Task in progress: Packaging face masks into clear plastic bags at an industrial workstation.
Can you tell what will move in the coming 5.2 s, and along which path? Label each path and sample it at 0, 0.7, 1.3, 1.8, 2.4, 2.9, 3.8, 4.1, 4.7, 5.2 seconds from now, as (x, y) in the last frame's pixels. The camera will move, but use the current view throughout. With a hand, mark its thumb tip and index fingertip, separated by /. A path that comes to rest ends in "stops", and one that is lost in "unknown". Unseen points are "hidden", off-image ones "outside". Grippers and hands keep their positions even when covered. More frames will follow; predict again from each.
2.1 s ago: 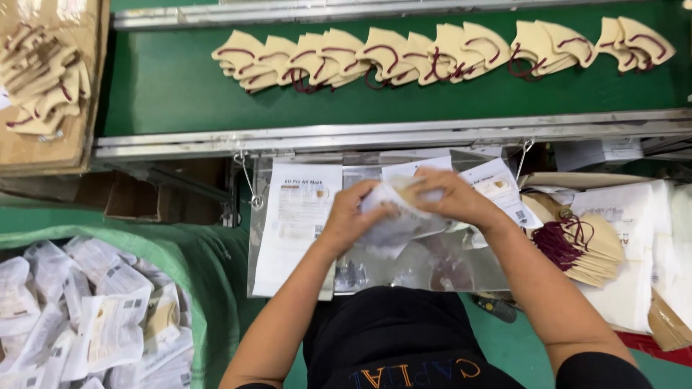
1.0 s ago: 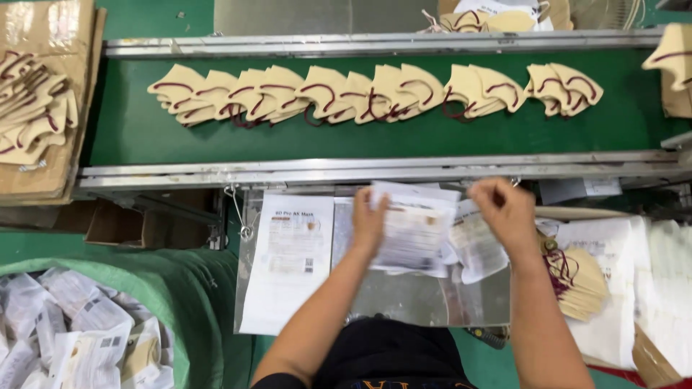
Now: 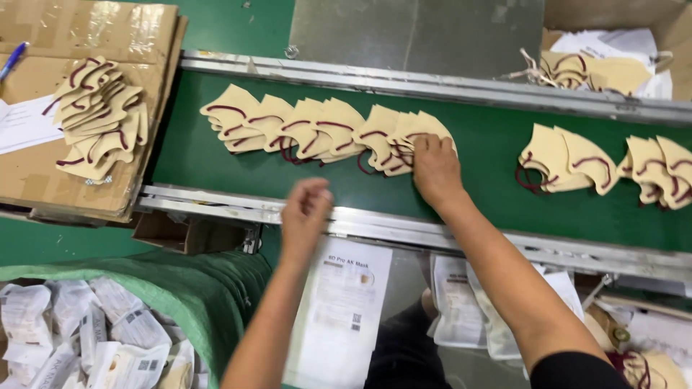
stack of beige masks: (330, 132) (302, 135) (320, 154) (355, 157) (368, 186) (377, 187) (437, 286) (415, 333) (412, 351) (470, 289)
left hand: (328, 196)/(325, 185) (260, 123)/(229, 126) (316, 137)/(312, 139) (348, 132)/(343, 131) (358, 208)/(347, 140) (368, 207)/(353, 135) (341, 205)/(336, 179) (385, 296)/(381, 237) (392, 308)/(391, 268) (369, 282)/(378, 276)
right hand: (423, 158)/(418, 144) (347, 134)/(355, 121) (322, 199)/(319, 155) (373, 182)/(378, 157) (353, 216)/(354, 125) (366, 195)/(377, 139) (403, 239)/(420, 231) (396, 279)/(409, 269) (416, 310)/(427, 273) (457, 256)/(476, 227)

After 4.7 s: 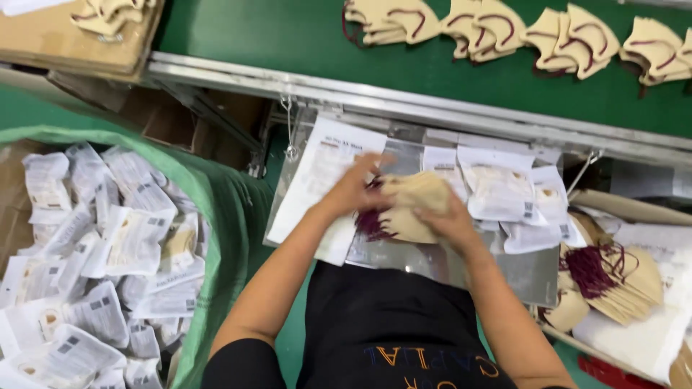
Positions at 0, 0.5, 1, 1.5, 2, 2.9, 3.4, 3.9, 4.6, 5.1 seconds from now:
white printed mask bag: hidden (382, 168) (403, 192) (391, 213) (405, 176) (417, 209) (411, 200) (398, 198) (426, 193) (426, 193)
stack of beige masks: (409, 205) (454, 164) (442, 155) (458, 162) (447, 139) (440, 182) hidden hidden hidden hidden
stack of beige masks: (514, 35) (514, 35) (514, 35) (514, 35) (514, 35) (514, 35) (514, 35) (514, 35) (430, 31) (367, 24)
left hand: (391, 201)/(393, 163) (370, 174)/(379, 166) (402, 198)/(400, 181) (419, 198)/(429, 191) (429, 171)/(427, 134) (432, 201)/(418, 171) (408, 169)/(402, 168) (389, 152)/(387, 155) (386, 134)/(383, 123) outside/(245, 9)
right hand: (414, 211)/(427, 180) (459, 164)/(480, 136) (430, 169)/(437, 136) (459, 160)/(448, 129) (451, 169)/(436, 126) (440, 211)/(425, 195) (430, 177)/(428, 162) (444, 209)/(440, 207) (540, 82)/(556, 70) (440, 65)/(454, 45)

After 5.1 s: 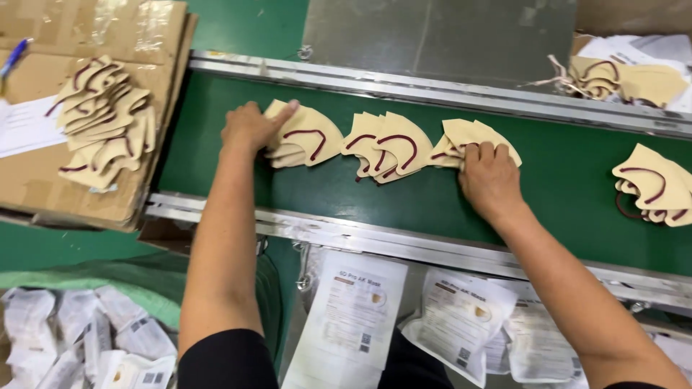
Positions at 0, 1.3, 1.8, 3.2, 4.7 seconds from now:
white printed mask bag: hidden hidden hidden (371, 309) (376, 347)
stack of beige masks: (384, 143) (431, 190) (480, 166) (476, 268) (448, 314)
left hand: (298, 108)/(255, 113) (429, 212)/(424, 152) (371, 169)/(347, 138) (362, 288)/(361, 283) (442, 361)/(441, 355)
right hand: (460, 172)/(474, 152) (415, 217)/(436, 136) (486, 156)/(484, 145) (477, 265)/(486, 227) (449, 337)/(450, 286)

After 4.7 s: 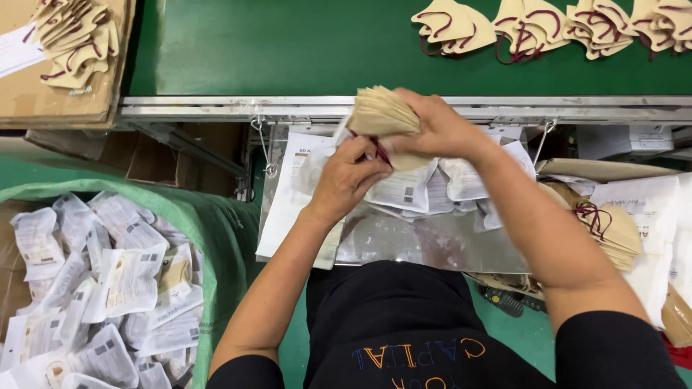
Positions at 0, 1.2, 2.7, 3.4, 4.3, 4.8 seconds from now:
white printed mask bag: (512, 168) (512, 168) (510, 197) (429, 161) hidden hidden
white printed mask bag: (330, 173) (396, 217) (409, 172) (372, 168) hidden hidden
stack of beige masks: (384, 128) (412, 189) hidden hidden hidden hidden
stack of beige masks: (551, 27) (551, 27) (551, 27) (551, 27) (551, 27) (433, 38)
left hand: (387, 177)/(385, 170) (408, 196)/(393, 172) (397, 175)/(378, 166) (348, 187)/(323, 169) (200, 238)/(179, 229) (305, 33)/(293, 31)
right hand: (386, 145)/(381, 100) (413, 206)/(403, 196) (520, 178)/(540, 179) (431, 178)/(421, 144) (366, 160)/(362, 140) (553, 56)/(577, 30)

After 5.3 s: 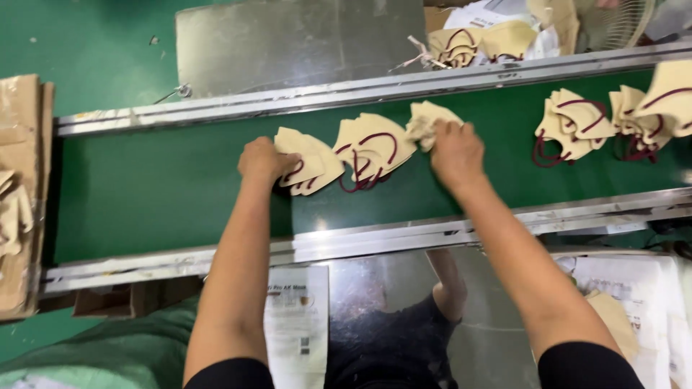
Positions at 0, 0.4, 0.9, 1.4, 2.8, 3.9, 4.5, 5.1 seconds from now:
white printed mask bag: hidden hidden hidden hidden hidden (368, 331) (366, 355) (343, 332)
stack of beige masks: (368, 146) (333, 142) (372, 163) (339, 181) (394, 264) (390, 254) (407, 236) (403, 223)
left hand: (302, 158)/(268, 151) (301, 148)/(284, 149) (366, 193)/(352, 136) (342, 200)/(330, 164) (373, 302)/(369, 276) (368, 319)/(369, 311) (399, 345)/(400, 339) (384, 336)/(384, 332)
right hand: (429, 142)/(439, 119) (378, 139)/(380, 120) (363, 206)/(366, 123) (337, 204)/(338, 159) (380, 333)/(383, 290) (399, 294)/(393, 265) (407, 289)/(392, 262) (397, 314)/(385, 269)

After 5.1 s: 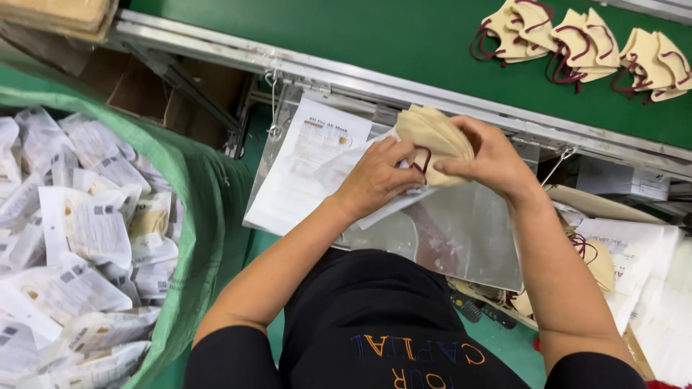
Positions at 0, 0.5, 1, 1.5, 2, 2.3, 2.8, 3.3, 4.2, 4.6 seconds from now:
white printed mask bag: (373, 184) (398, 195) (413, 213) (425, 203) (418, 210) (470, 185) (495, 181) stops
stack of beige masks: (584, 49) (584, 49) (584, 49) (584, 49) (584, 49) (584, 49) (506, 38) (461, 32) (468, 51) (443, 44)
left hand: (415, 190)/(417, 185) (406, 184)/(390, 145) (421, 209)/(413, 177) (417, 178)/(412, 174) (415, 171)/(411, 173) (455, 152)/(451, 151) (412, 1)/outside (434, 36)/(407, 35) (444, 94)/(447, 24) (429, 89)/(432, 11)
right hand: (437, 169)/(436, 132) (449, 186)/(433, 159) (417, 218)/(409, 201) (417, 189)/(421, 177) (443, 227)/(434, 223) (614, 126)/(664, 108) (549, 72)/(568, 47) (464, 55)/(494, 22) (456, 84)/(497, 1) (418, 70)/(452, 8)

